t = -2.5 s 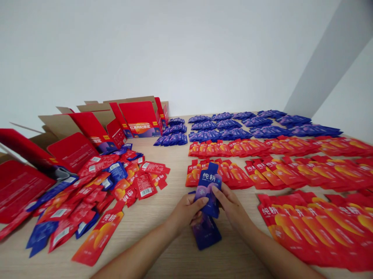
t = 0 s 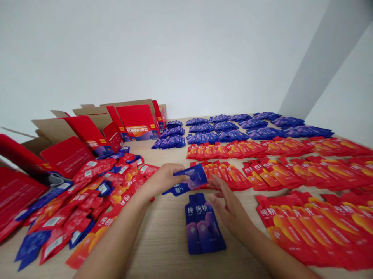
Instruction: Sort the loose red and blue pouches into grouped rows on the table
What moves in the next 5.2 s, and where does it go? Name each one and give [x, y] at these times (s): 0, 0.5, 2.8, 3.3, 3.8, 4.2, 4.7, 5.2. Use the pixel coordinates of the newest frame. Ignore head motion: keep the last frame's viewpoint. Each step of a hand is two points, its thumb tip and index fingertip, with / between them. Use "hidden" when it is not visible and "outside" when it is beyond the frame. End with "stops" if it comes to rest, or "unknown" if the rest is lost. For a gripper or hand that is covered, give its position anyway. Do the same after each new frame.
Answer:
blue pouch: [192, 177] [203, 198] [233, 227] stops
blue pouch: [177, 188] [187, 208] hidden hidden hidden hidden [214, 231] [214, 231]
blue pouch: hidden hidden hidden [137, 160] [130, 145] [125, 152] [186, 166] [217, 183]
left hand: [188, 175]/[186, 179] [208, 190]/[201, 197] [140, 159]/[139, 155] [137, 160]/[139, 159] [128, 147]/[129, 139] [119, 152]/[122, 148] [176, 165]/[176, 160] [218, 183]/[220, 192]
right hand: [208, 195]/[208, 181] [209, 193]/[213, 206] [180, 242]/[177, 215] [180, 241]/[178, 213] [181, 238]/[177, 211] [190, 218]/[185, 203] [202, 198]/[200, 180] [219, 179]/[218, 185]

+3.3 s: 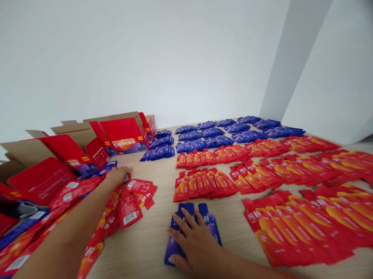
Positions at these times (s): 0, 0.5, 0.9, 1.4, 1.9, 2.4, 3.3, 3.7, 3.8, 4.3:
blue pouch: [125, 176] [114, 162] [110, 170] [173, 180] [200, 196] [205, 202] [193, 252] stops
blue pouch: hidden hidden hidden hidden hidden hidden hidden [125, 173] [127, 173] [124, 163]
left hand: [124, 176]/[126, 174] [113, 164]/[114, 156] [103, 171]/[107, 165] [163, 179]/[163, 174] [202, 194]/[207, 203] [217, 227]/[204, 236] [131, 175]/[130, 175] [132, 172]/[129, 170] [133, 173]/[130, 170] [116, 159]/[117, 157]
right hand: [168, 263]/[167, 231] [169, 260]/[166, 229] [178, 235]/[174, 219] [189, 212]/[188, 192] [204, 190]/[204, 196] [211, 185]/[215, 193] [193, 227]/[188, 213] [175, 263]/[171, 231] [175, 261]/[171, 231] [180, 243]/[174, 223]

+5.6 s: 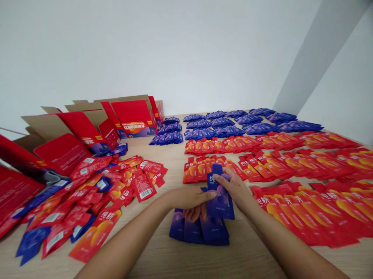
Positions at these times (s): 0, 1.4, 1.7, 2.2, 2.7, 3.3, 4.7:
blue pouch: [220, 194] hidden hidden [222, 228] [222, 228] hidden hidden
blue pouch: [121, 149] [126, 143] [129, 143] [170, 150] [221, 172] [212, 178] [238, 219]
blue pouch: hidden hidden hidden [148, 165] [196, 185] [201, 194] [201, 193]
left hand: [218, 193]/[204, 217] [127, 151]/[123, 149] [125, 150]/[125, 148] [155, 147]/[156, 147] [199, 164]/[202, 169] [216, 187]/[211, 177] [209, 175]/[212, 184]
right hand: [213, 175]/[214, 175] [190, 217]/[183, 209] [188, 225]/[181, 208] [204, 193]/[205, 170] [219, 172]/[218, 179] [215, 175]/[216, 182] [214, 185]/[206, 183]

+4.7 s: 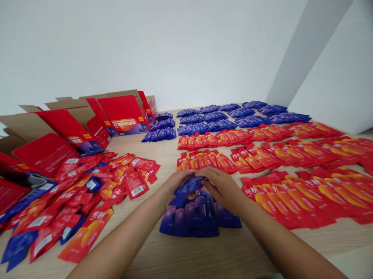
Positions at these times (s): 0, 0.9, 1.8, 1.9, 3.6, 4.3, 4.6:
blue pouch: [226, 211] [232, 219] [232, 219] [232, 219] [232, 219] [232, 219] hidden
blue pouch: [189, 188] [222, 198] [220, 208] stops
blue pouch: hidden hidden hidden hidden [92, 166] [153, 166] [196, 163]
left hand: [198, 169]/[202, 179] [201, 179]/[198, 185] unknown
right hand: [203, 180]/[196, 178] [211, 177]/[210, 174] [205, 178]/[205, 182] [205, 177]/[205, 181] [205, 178]/[204, 183] [197, 181]/[190, 183] [201, 174]/[204, 184]

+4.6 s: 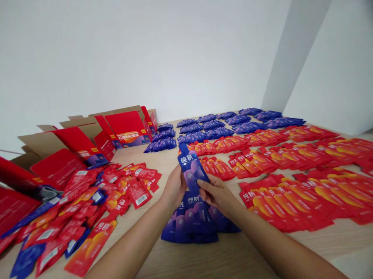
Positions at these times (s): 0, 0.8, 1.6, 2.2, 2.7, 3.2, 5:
blue pouch: [193, 170] [215, 201] [201, 206] [202, 206] [202, 204] [200, 205] [199, 220]
left hand: [185, 161]/[193, 166] [175, 200]/[170, 198] [204, 213]/[201, 200] [204, 215]/[199, 201] unknown
right hand: [197, 180]/[201, 189] [214, 193]/[213, 199] [209, 213]/[206, 199] [210, 216]/[213, 194] [203, 216]/[204, 191] [201, 219]/[209, 179] [190, 232]/[197, 193]

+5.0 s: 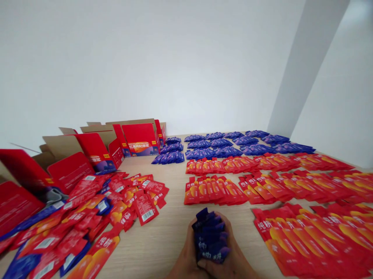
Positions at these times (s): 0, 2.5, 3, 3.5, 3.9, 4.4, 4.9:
left hand: [219, 267]/[207, 218] [171, 183]/[169, 168] [168, 184]/[166, 168] [162, 183]/[163, 170] [160, 183]/[163, 170] [161, 172]/[159, 167] [156, 179]/[159, 169]
right hand: [203, 261]/[209, 215] [169, 169]/[171, 166] [165, 171]/[169, 165] [167, 180]/[165, 168] [169, 179]/[166, 169] [163, 178]/[161, 177] [164, 177]/[162, 175]

